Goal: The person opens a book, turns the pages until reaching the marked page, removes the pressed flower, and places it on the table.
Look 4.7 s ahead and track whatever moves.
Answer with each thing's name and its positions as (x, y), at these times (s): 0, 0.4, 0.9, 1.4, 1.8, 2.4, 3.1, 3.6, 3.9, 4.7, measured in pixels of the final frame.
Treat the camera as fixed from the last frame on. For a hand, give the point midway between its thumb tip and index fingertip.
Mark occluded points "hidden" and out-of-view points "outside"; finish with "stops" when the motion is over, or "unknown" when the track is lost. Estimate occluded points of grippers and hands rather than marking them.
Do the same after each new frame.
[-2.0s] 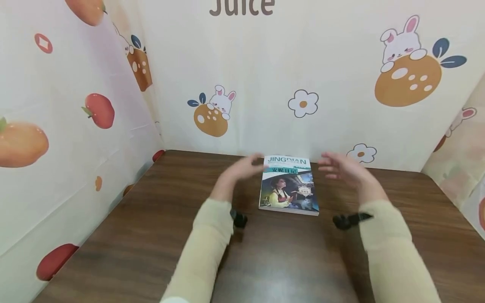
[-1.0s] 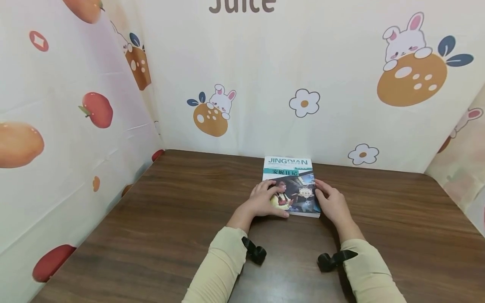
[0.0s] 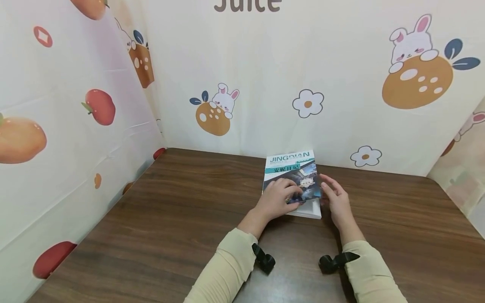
teal and white illustrated paperback book: (292, 182) (291, 182) (287, 184) (280, 182) (273, 182) (269, 183) stops
left hand: (303, 199) (294, 181) (261, 167) (240, 164) (228, 167) (218, 180) (218, 189) (219, 189) (224, 184) (294, 203)
right hand: (322, 181) (318, 189) (317, 191) (317, 192) (317, 192) (317, 192) (317, 193) (318, 199) (316, 206) (316, 198)

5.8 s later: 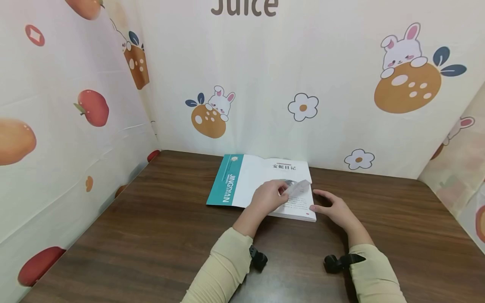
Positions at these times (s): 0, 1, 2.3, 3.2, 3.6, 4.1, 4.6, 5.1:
left hand: (288, 195) (272, 172) (226, 169) (211, 186) (208, 195) (208, 201) (208, 202) (212, 195)

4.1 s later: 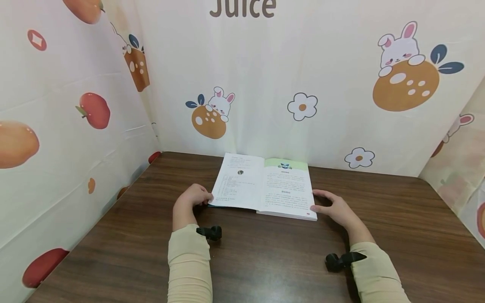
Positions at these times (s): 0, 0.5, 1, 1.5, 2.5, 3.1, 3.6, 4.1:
left hand: (209, 201) (209, 202) (212, 196) (220, 184) (292, 209) (292, 209) (290, 203) (282, 188)

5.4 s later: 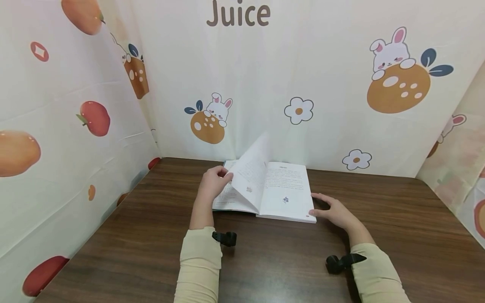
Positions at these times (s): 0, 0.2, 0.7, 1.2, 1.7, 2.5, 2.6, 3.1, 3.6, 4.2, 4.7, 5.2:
left hand: (230, 176) (225, 179) (214, 191) (215, 198) (215, 201) (227, 184) (233, 183) (284, 201) (292, 211) (278, 194) (259, 176) (238, 172)

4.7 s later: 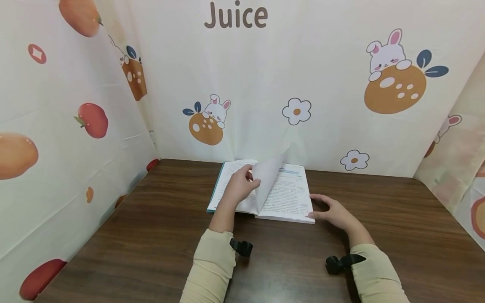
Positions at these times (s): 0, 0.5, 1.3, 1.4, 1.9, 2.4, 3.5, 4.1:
left hand: (258, 177) (236, 173) (210, 193) (210, 196) (209, 205) (210, 205) (220, 190) (282, 207)

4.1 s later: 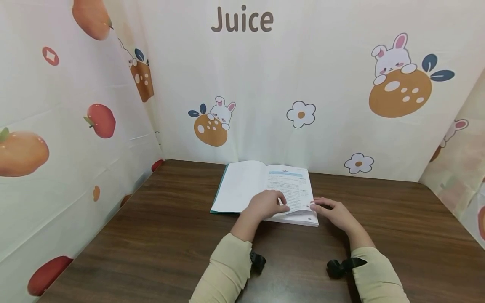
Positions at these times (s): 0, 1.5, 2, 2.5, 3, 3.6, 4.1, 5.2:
left hand: (286, 209) (289, 198) (276, 185) (252, 176) (230, 180) (217, 195) (214, 206) (213, 208)

